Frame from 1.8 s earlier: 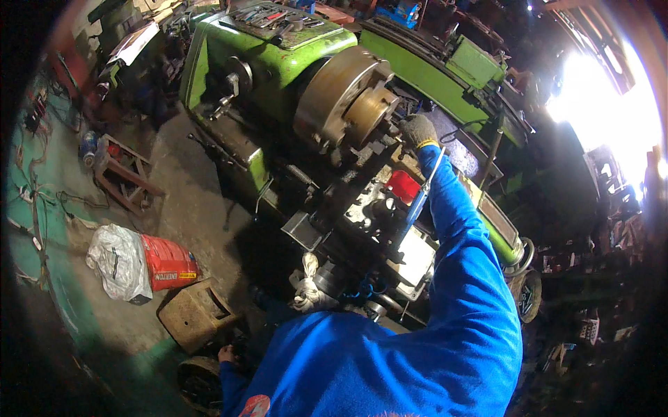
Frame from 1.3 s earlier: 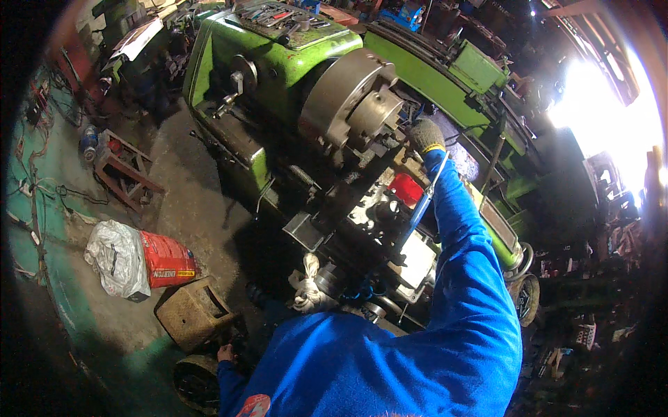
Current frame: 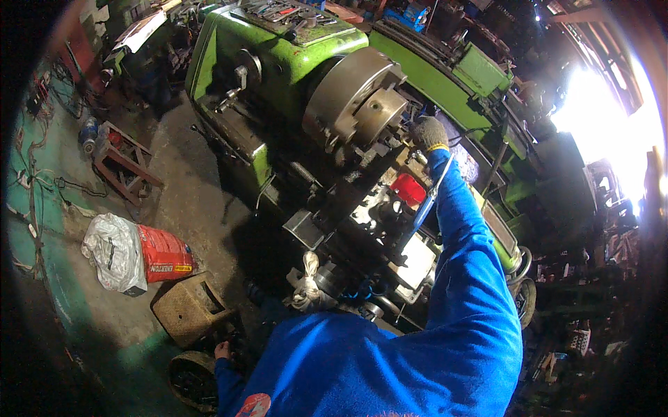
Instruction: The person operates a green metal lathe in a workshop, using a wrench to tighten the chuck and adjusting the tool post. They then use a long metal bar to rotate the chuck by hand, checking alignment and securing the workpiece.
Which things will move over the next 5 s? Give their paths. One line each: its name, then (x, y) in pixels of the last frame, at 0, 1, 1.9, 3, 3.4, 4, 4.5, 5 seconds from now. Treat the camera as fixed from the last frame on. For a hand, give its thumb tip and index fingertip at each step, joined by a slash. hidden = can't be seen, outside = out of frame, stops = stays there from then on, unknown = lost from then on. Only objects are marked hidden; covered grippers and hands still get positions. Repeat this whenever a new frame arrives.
small red-handled brush: (407, 129) (405, 128) (411, 136) (403, 144) (416, 138) (401, 135) (404, 141) (402, 143)
left hand: (226, 338)/(226, 340) (224, 342)/(224, 342) (228, 342)/(228, 342) (224, 343)/(224, 344) (223, 341)/(221, 342) (225, 303)/(220, 303) (259, 217)/(246, 213) (252, 225)/(240, 223)
right hand: (412, 127)/(415, 127) (407, 133)/(411, 130) (414, 135)/(415, 130) (412, 145)/(414, 146) (422, 131)/(421, 133) (407, 134)/(409, 130) (408, 161)/(412, 155) (403, 163)/(405, 152)

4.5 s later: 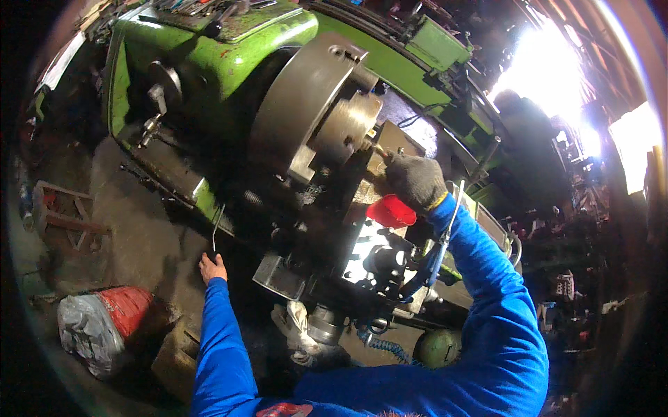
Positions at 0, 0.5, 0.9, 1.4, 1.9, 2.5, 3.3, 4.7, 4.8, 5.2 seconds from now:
small red-handled brush: (382, 152) (378, 153) (376, 152) (376, 148) (363, 160) (372, 157) (374, 158) (378, 169) (375, 166) (383, 151)
bent lathe control lever with black knob: (214, 235) (213, 236) (213, 234) (213, 227) (219, 212) (218, 213) (213, 235) (214, 222) (217, 215) (219, 208)
left hand: (219, 255)/(203, 253) (213, 264)/(200, 263) (220, 251)/(207, 251) (211, 239)/(210, 249) (219, 208)/(221, 219) (224, 223)/(214, 215) (221, 281)/(209, 271) (212, 233)/(214, 247) (213, 219)/(216, 235) (216, 206)/(222, 217)
right hand: (389, 177)/(393, 169) (382, 179)/(382, 163) (384, 177)/(379, 158) (381, 173)/(379, 160) (372, 182)/(369, 175) (381, 181)/(382, 179) (378, 182)/(381, 178) (387, 188)/(386, 179) (385, 187)/(383, 179) (385, 169)/(391, 166)

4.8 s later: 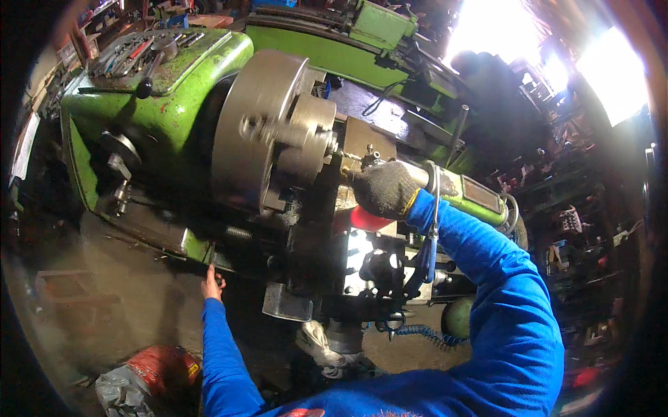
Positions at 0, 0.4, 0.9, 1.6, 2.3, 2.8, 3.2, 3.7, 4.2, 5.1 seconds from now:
small red-handled brush: (348, 172) (352, 155) (344, 153) (341, 138) (339, 143) (351, 155) (335, 153) (330, 133) (390, 127) (452, 187)
left hand: (210, 262)/(218, 277) (209, 250)/(218, 258) (203, 251)/(205, 251) (235, 404)/(231, 405) outside outside outside outside outside (257, 413)/(257, 411)
right hand: (363, 190)/(359, 182) (358, 172)/(363, 167) (354, 164)/(360, 158) (351, 123)/(348, 118) (354, 150)/(349, 146) (359, 156)/(353, 158) (349, 152)/(341, 151) (343, 130)/(339, 129) (415, 127)/(410, 123) (469, 193)/(463, 190)

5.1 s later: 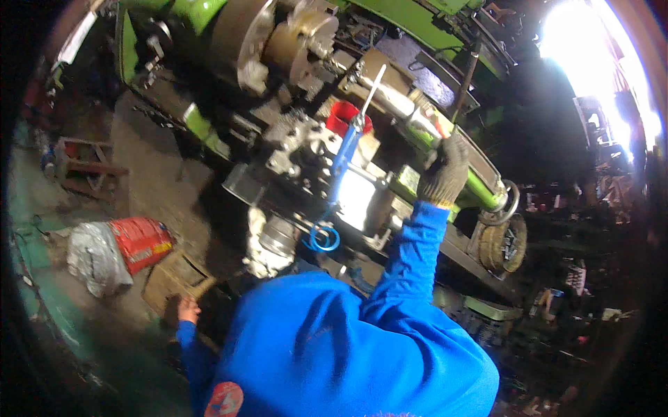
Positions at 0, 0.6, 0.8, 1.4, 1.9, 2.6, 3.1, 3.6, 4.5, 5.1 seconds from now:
small red-handled brush: (434, 125) (356, 120) (350, 114) (370, 121) (374, 126) (359, 64) (336, 64) (336, 57) (369, 125) hidden
left hand: (192, 294)/(193, 294) (202, 305)/(202, 308) (196, 293)/(197, 296) (220, 314)/(214, 311) (209, 297)/(209, 299) (223, 309)/(225, 312) (234, 321)/(236, 323) (225, 314)/(225, 312) (195, 268)/(196, 269) (185, 267)/(186, 269)
right hand: (452, 138)/(448, 134) (367, 125)/(369, 120) (360, 122)/(360, 121) (380, 131)/(382, 120) (389, 135)/(392, 128) (393, 69)/(393, 66) (369, 50)/(372, 50) (359, 52)/(362, 50) (382, 126)/(384, 126) (425, 146)/(434, 141)

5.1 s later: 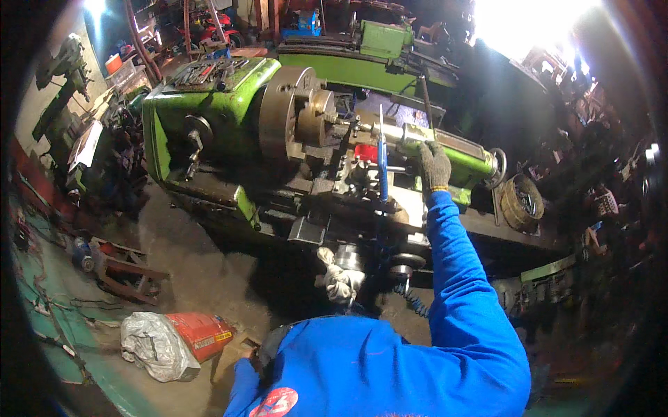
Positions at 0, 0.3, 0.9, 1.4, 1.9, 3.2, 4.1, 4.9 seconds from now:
left hand: (254, 343)/(256, 346) (246, 313)/(247, 318) (291, 305)/(288, 306) (260, 312)/(261, 315) (265, 316)/(266, 319) (267, 327)/(264, 329) (272, 326)/(267, 327) (283, 332)/(280, 335)
right hand: (421, 144)/(426, 142) (392, 153)/(396, 151) (394, 158)/(397, 157) (396, 156)/(397, 153) (398, 158)/(394, 155) (396, 169)/(392, 162) (414, 352)/(416, 354) (420, 323)/(419, 321)

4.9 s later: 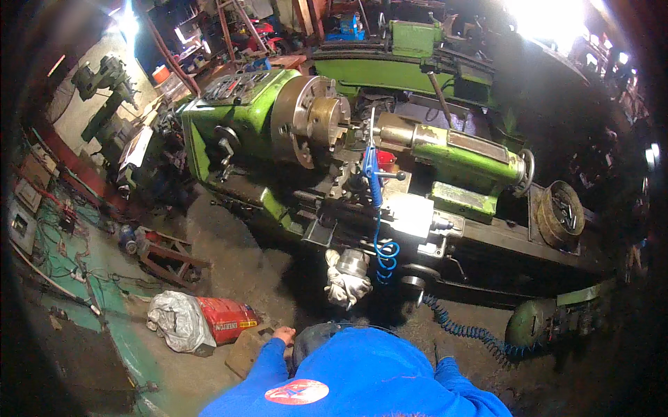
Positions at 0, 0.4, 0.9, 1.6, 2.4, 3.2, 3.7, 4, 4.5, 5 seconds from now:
left hand: (296, 328)/(294, 331) (295, 352)/(292, 354) (295, 292)/(295, 295) (304, 293)/(302, 296) (285, 331)/(282, 332) (300, 293)/(297, 295) (298, 281)/(296, 283) (290, 263)/(291, 273) (285, 234)/(283, 234) (285, 234)/(281, 231)
right hand: (436, 337)/(438, 335) (437, 321)/(442, 323) (411, 316)/(417, 318) (409, 353)/(414, 358) (412, 347)/(414, 349) (409, 340)/(410, 344) (393, 340)/(396, 343) (401, 336)/(407, 339) (416, 364)/(421, 367) (406, 350)/(415, 352)

